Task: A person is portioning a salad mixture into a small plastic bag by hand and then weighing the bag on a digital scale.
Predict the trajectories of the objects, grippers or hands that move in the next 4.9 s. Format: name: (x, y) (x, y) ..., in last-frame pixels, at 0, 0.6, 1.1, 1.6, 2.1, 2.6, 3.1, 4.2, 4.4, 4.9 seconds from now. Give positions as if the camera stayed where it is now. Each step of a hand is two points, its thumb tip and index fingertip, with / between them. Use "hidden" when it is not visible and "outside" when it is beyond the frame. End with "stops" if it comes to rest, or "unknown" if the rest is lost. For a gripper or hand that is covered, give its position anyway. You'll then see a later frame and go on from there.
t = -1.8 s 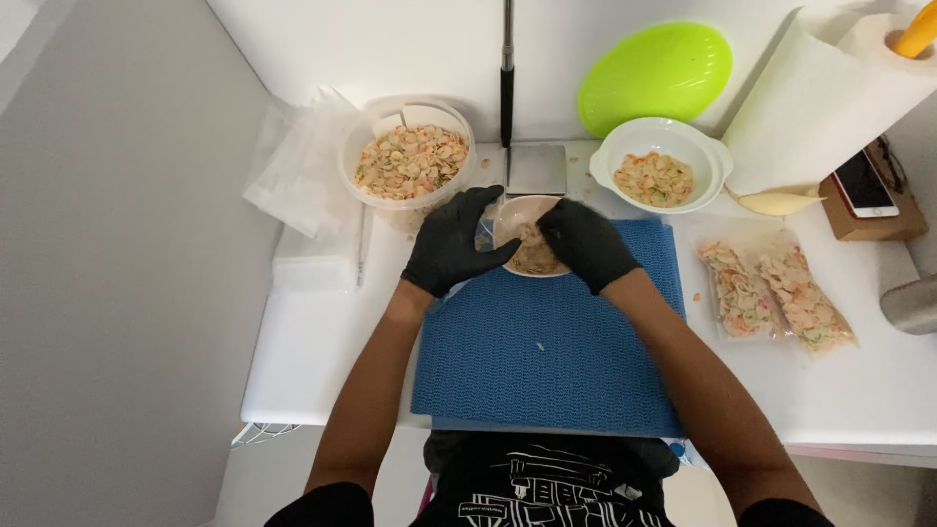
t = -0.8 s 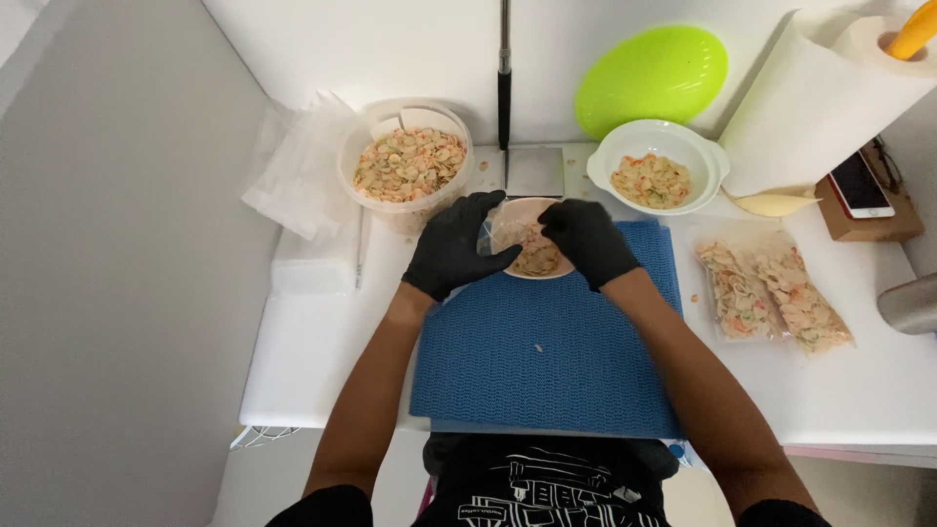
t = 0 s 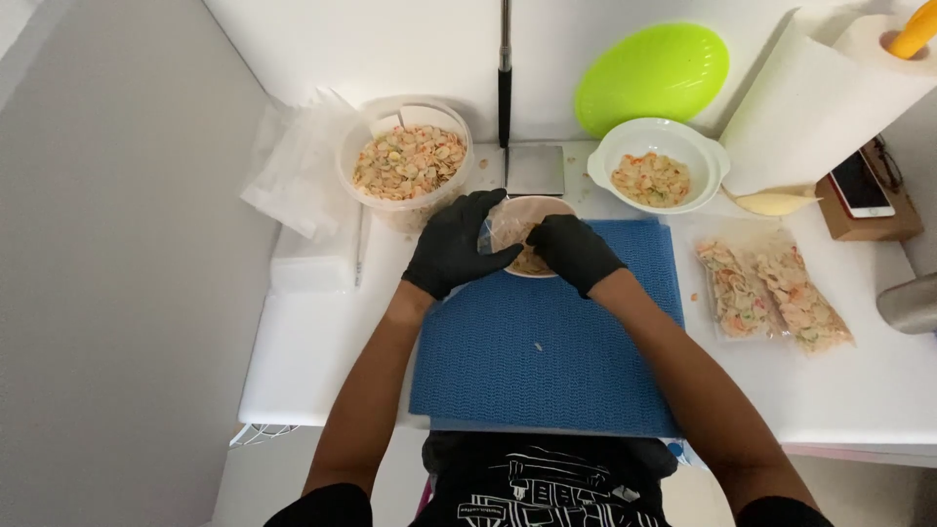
left hand: (520, 247)/(503, 190) (522, 250)/(504, 192) (521, 249)/(503, 192) (519, 250)/(503, 192) (514, 246)/(495, 186) (517, 246)/(499, 190) (507, 234)/(481, 176) (520, 245)/(499, 191) stops
right hand: (530, 243)/(534, 227) (529, 208)/(530, 201) (534, 235)/(534, 233) (544, 226)/(539, 215) (536, 248)/(534, 226) (541, 226)/(541, 218) (524, 255)/(525, 235) (522, 249)/(527, 231) (534, 238)/(531, 232) (546, 222)/(543, 215)

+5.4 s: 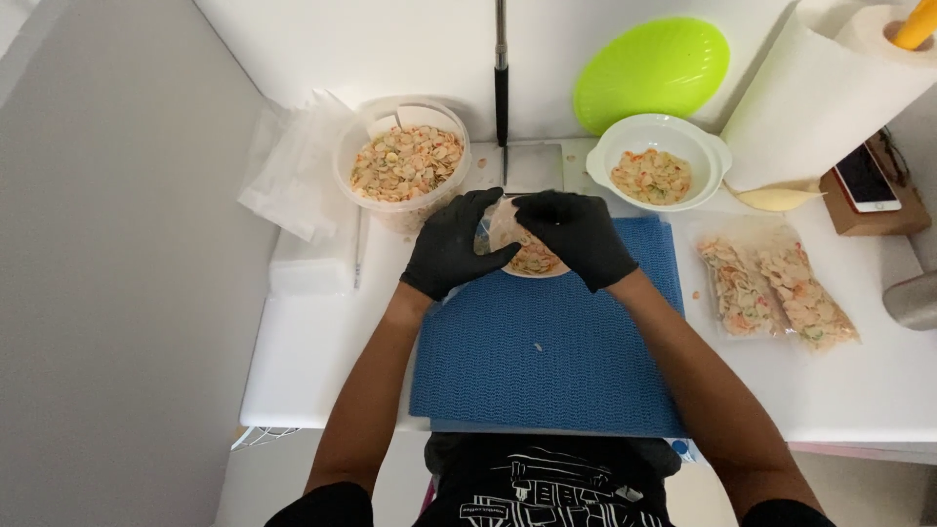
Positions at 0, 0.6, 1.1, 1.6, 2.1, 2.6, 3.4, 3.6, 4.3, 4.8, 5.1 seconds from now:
right hand: (521, 213)/(519, 203) (531, 246)/(533, 238) (533, 244)/(534, 222) (541, 232)/(538, 226) (546, 221)/(546, 217) (541, 222)/(543, 219) (528, 231)/(525, 221) (526, 248)/(533, 234) (537, 217)/(535, 207) (536, 227)/(534, 217) (521, 211)/(519, 198)

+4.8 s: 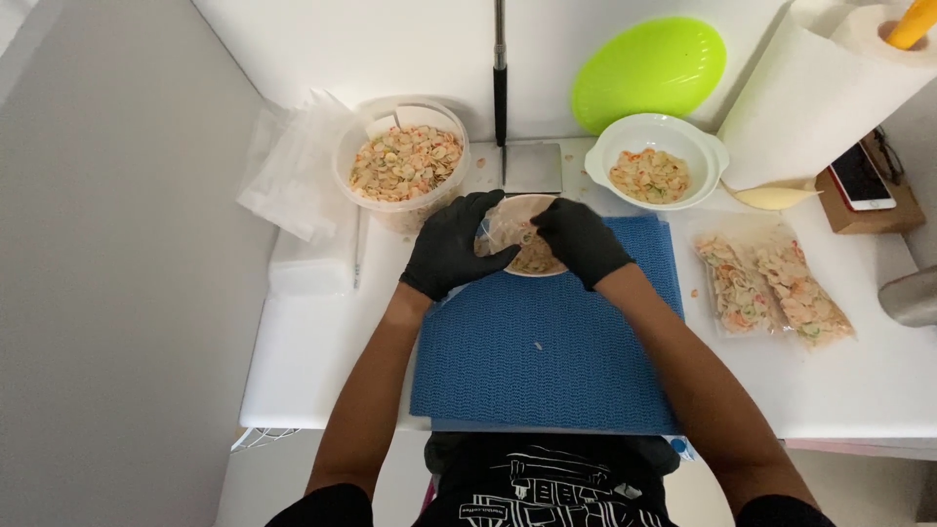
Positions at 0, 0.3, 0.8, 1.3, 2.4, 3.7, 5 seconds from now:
right hand: (535, 226)/(533, 216) (521, 210)/(519, 197) (524, 245)/(526, 233) (539, 216)/(545, 213) (528, 200)/(529, 190) (533, 230)/(535, 213) (522, 253)/(527, 243)

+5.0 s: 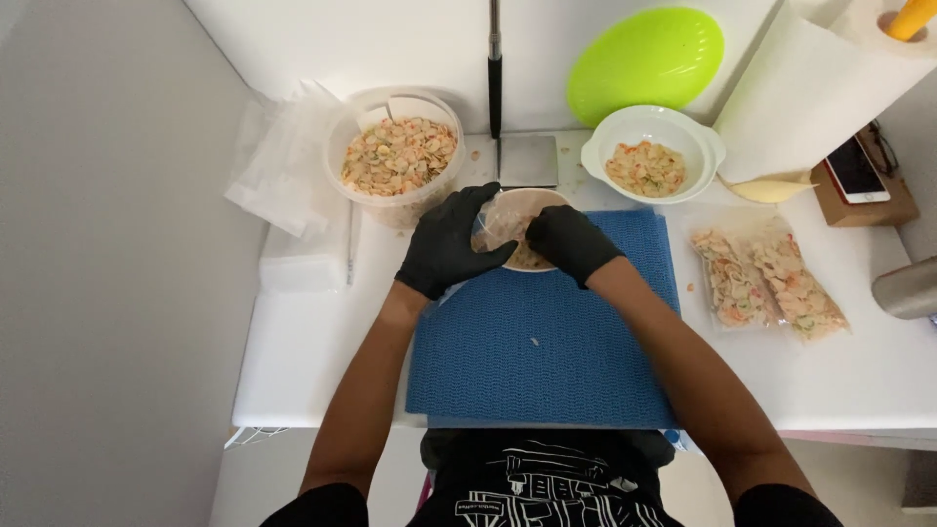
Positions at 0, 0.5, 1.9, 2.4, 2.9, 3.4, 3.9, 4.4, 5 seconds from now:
right hand: (518, 247)/(522, 237) (511, 215)/(512, 200) (520, 227)/(527, 219) (530, 190)/(537, 188) (528, 223)/(530, 209) (524, 196)/(524, 189) (523, 232)/(526, 218) (517, 202)/(519, 188) (523, 239)/(526, 228)

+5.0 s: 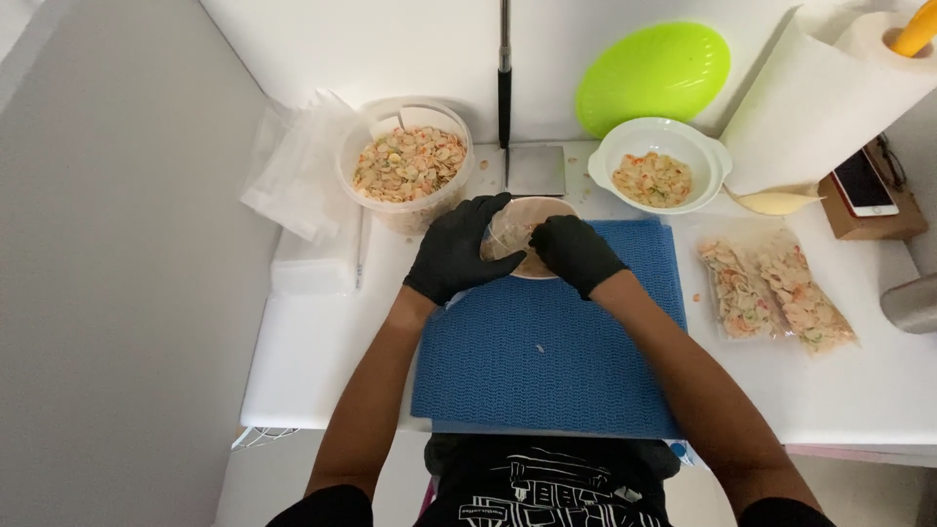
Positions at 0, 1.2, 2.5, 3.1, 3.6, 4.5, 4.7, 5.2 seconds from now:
right hand: (531, 247)/(534, 236) (521, 206)/(526, 193) (512, 253)/(522, 234) (535, 203)/(540, 192) (539, 211)/(541, 198) (545, 230)/(543, 210) (533, 259)/(528, 247) (522, 219)/(519, 206)

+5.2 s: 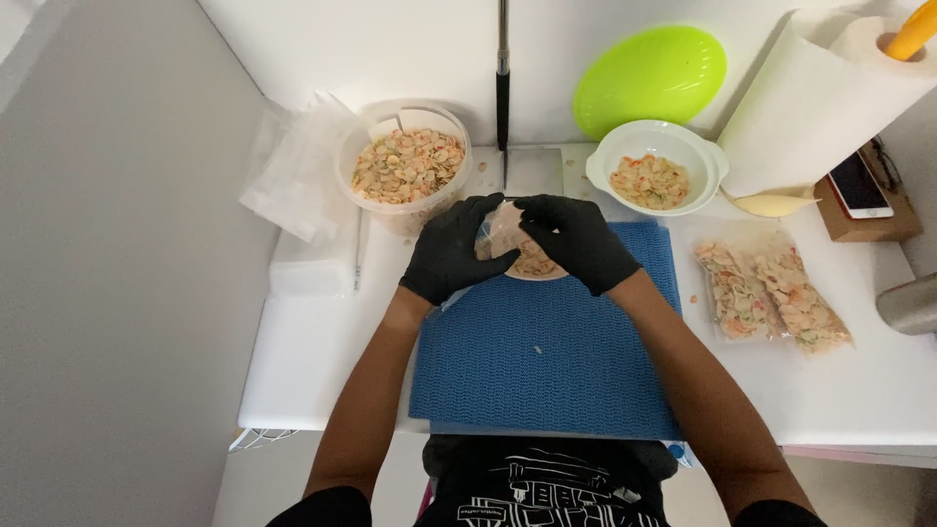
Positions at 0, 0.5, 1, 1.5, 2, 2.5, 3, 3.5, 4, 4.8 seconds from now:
left hand: (517, 256)/(500, 198) (517, 254)/(500, 197) (517, 256)/(496, 196) (519, 255)/(500, 196) (505, 233)/(483, 177) (522, 249)/(499, 193) (530, 249)/(511, 189) (522, 254)/(501, 195) stops
right hand: (520, 221)/(517, 208) (534, 247)/(538, 232) (531, 217)/(535, 209) (532, 237)/(537, 227) (528, 252)/(529, 239) (530, 193)/(536, 195) (510, 246)/(519, 239) (528, 215)/(525, 207) (526, 241)/(529, 235) (517, 264)/(526, 241)

